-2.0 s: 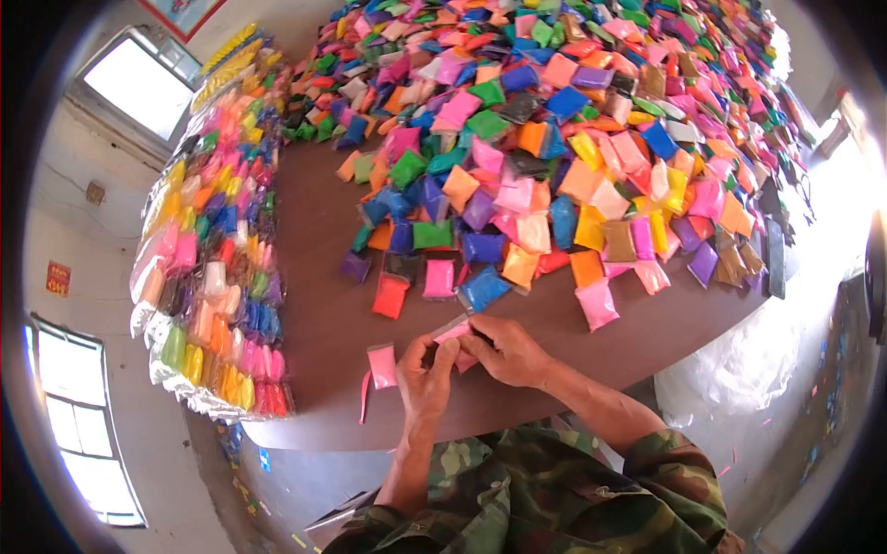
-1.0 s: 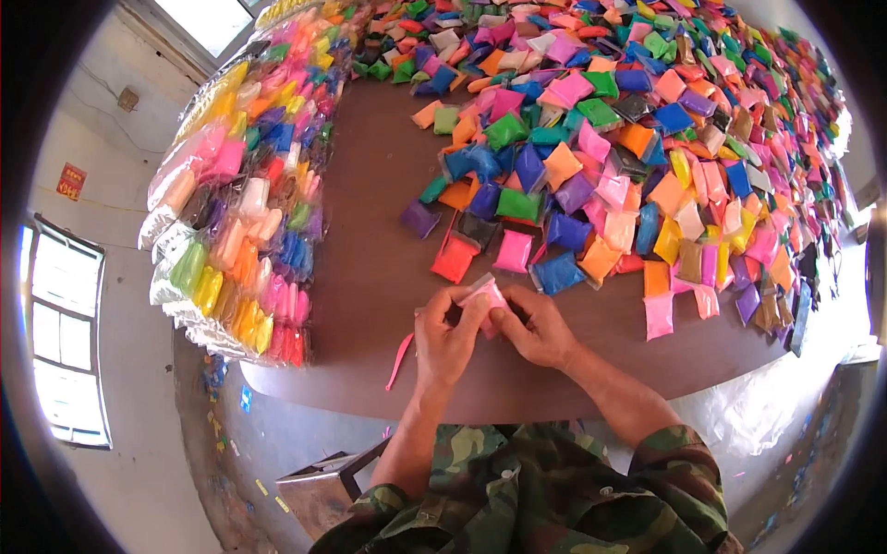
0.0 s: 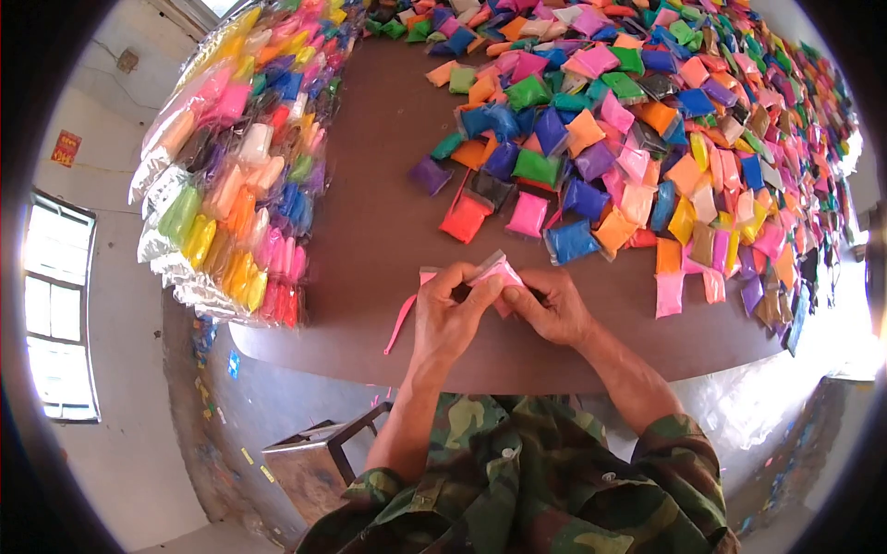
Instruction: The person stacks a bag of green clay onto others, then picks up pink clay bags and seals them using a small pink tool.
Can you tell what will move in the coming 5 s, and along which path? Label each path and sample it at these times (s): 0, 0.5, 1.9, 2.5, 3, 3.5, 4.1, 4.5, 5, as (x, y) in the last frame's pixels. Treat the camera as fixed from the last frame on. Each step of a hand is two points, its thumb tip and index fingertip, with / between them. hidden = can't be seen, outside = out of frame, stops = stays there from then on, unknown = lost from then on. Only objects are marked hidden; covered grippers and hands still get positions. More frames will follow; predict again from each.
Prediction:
pink clay bag: (498, 283) (514, 323) (508, 356) (499, 360) (495, 360) (491, 363) (504, 349) (510, 344) (511, 341)
left hand: (500, 282)/(491, 282) (511, 335)/(505, 334) (493, 377)/(493, 381) (479, 369)/(480, 361) (482, 370)/(483, 362) (482, 368)/(484, 358) (482, 368)/(489, 360) (498, 373)/(499, 366) (501, 368)/(502, 374)
right hand: (505, 291)/(505, 304) (520, 337)/(513, 334) (510, 363)/(508, 352) (507, 365)/(501, 361) (501, 366)/(498, 364) (494, 365)/(494, 359) (514, 349)/(509, 346) (524, 340)/(517, 343) (525, 340)/(519, 341)

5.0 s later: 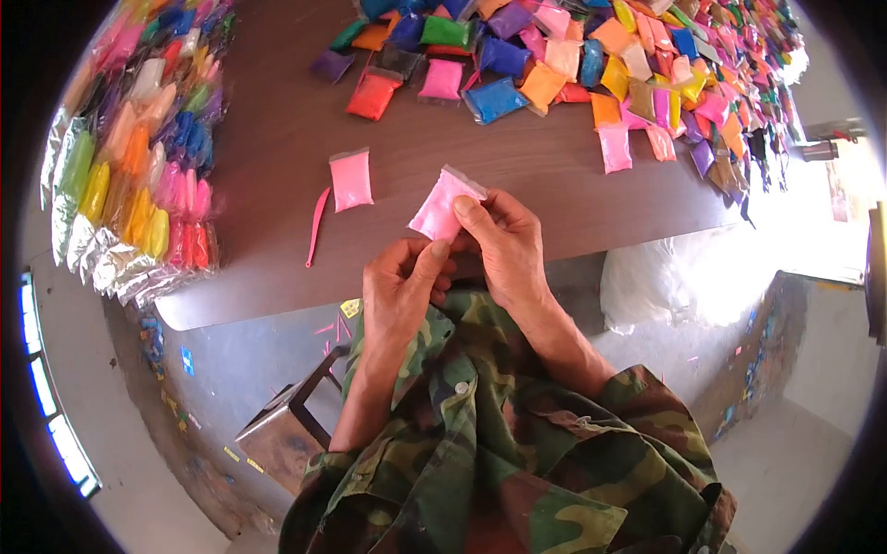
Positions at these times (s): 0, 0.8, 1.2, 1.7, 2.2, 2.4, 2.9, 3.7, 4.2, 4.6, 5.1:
small pink plastic tool: (316, 226) (316, 226) (317, 221) (360, 218) (435, 191) (428, 180) (436, 168) (419, 199) (438, 231) (435, 236) (395, 230)
left hand: (441, 243)/(443, 253) (358, 260)/(359, 265) (312, 244)/(298, 236) (346, 247)/(340, 240) (428, 206)/(426, 206) (421, 185)/(417, 186) (428, 168)/(421, 173) (413, 210)/(406, 214) (424, 243)/(419, 247) (421, 245)/(417, 252) (391, 246)/(387, 250)
right hand: (461, 201)/(455, 207) (456, 188)/(466, 154) (456, 222)/(459, 193) (456, 223)/(453, 203) (471, 235)/(463, 213) (471, 236)/(463, 213) (468, 236)/(462, 213) (460, 240)/(459, 221) (460, 231)/(459, 218) (454, 231)/(457, 219) (450, 234)/(457, 220)

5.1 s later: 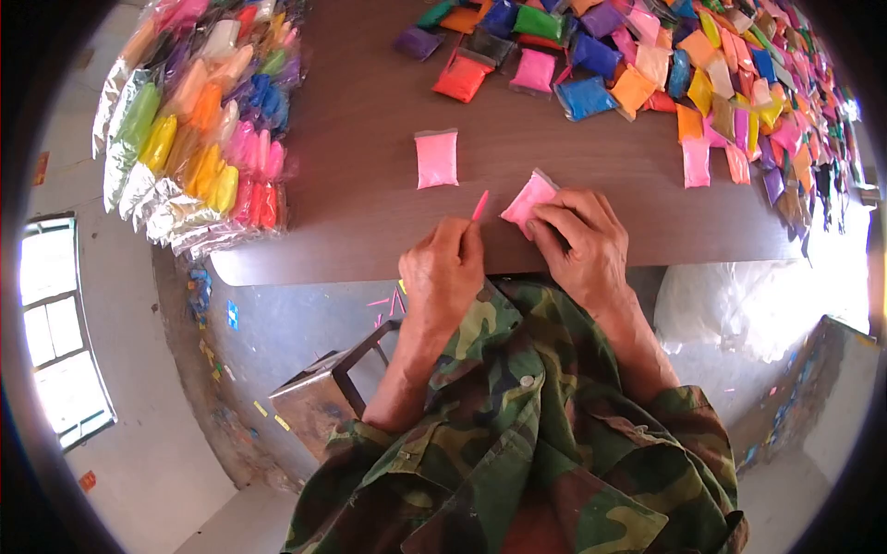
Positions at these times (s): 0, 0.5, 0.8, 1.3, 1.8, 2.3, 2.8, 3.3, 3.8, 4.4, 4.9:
pink clay bag: (531, 202) (497, 152) (483, 151) stops
pink clay bag: (696, 162) (696, 162) (696, 162) (691, 162) (681, 179) (610, 161) (550, 147) (537, 154) stops
small pink plastic tool: (477, 215) (356, 202) (362, 199) stops
left hand: (472, 230)/(466, 233) (354, 212)/(355, 219) (359, 207)/(360, 214) stops
right hand: (533, 226)/(543, 213) (505, 184)/(507, 165) (493, 178)/(491, 160) (671, 162)/(681, 149) (689, 185)/(694, 176) (640, 176)/(625, 162) (572, 166)/(563, 143) (557, 173)/(548, 149) (550, 175)/(548, 152) (561, 181)/(562, 151) (519, 206)/(529, 148)

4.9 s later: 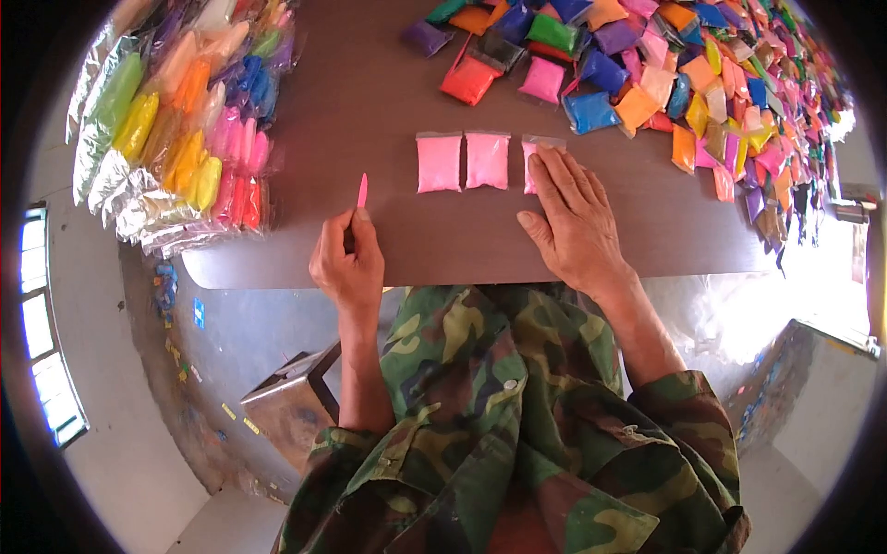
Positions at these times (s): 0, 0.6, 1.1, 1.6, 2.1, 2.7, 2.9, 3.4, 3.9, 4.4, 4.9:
pink clay bag: (543, 163) (554, 175) (554, 175) (549, 174) (549, 173) (549, 171) (560, 162) (557, 160) (566, 168) (583, 195) (575, 191)
right hand: (523, 216)/(538, 159) (530, 230)/(548, 169) (527, 236)/(546, 174) (528, 236)/(542, 182) (518, 233)/(544, 170) (525, 226)/(544, 168) (535, 217)/(557, 158) (534, 220)/(551, 164) (581, 175)/(584, 157) (616, 206)/(629, 186) (565, 230)/(575, 185)

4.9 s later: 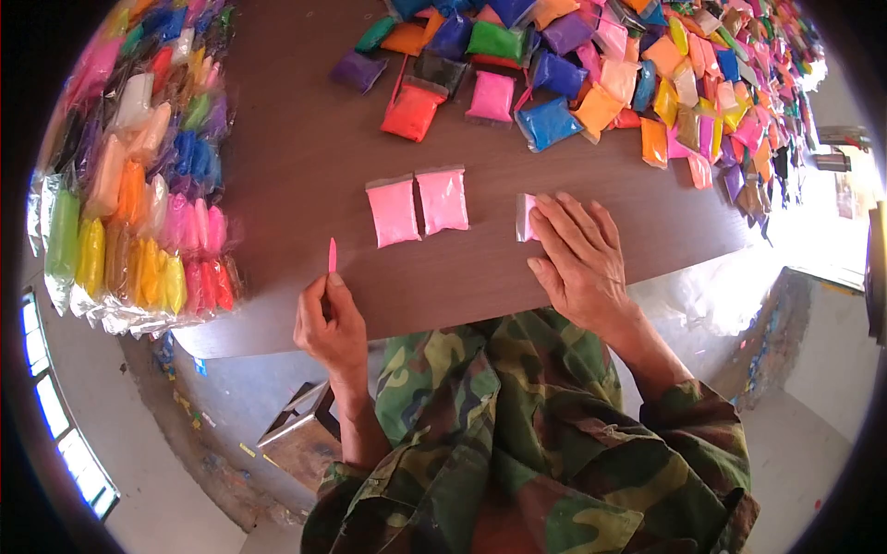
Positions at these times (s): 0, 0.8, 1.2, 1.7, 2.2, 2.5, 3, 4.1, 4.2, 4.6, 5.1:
pink clay bag: (541, 217) (548, 222) (553, 220) (546, 224) (549, 226) (541, 219) (546, 227) (549, 236) stops
right hand: (535, 259)/(539, 213) (556, 270)/(563, 221) (555, 272)/(562, 219) (544, 278)/(556, 232) (550, 273)/(558, 221) (535, 276)/(539, 228) (538, 269)/(543, 219) (547, 289)/(555, 237) (552, 286)/(563, 236) (541, 291)/(548, 229) (549, 286)/(561, 226)

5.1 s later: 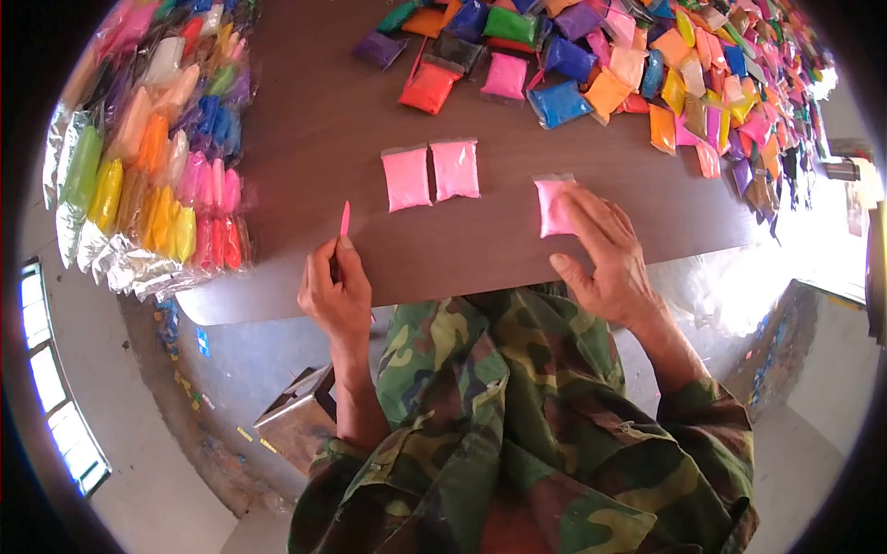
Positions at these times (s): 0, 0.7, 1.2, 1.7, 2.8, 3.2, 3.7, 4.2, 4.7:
pink clay bag: (557, 205) (554, 200) (561, 194) (554, 191) (492, 155) (493, 154) (501, 161) (515, 167) (499, 175)
left hand: (341, 239)/(339, 241) (342, 238)/(338, 238) (342, 238)/(339, 241) (341, 240)/(338, 241) (350, 234)/(346, 231) (406, 182)/(402, 174) (410, 185)/(403, 177) (341, 225)/(334, 225) (347, 222)/(339, 219)
right hand: (557, 256)/(569, 196) (549, 265)/(551, 214) (551, 248)/(562, 193) (550, 227)/(551, 189) (503, 192)/(501, 153) (457, 201)/(458, 157) (459, 208)/(468, 155) (538, 203)/(554, 158) (519, 208)/(527, 170)

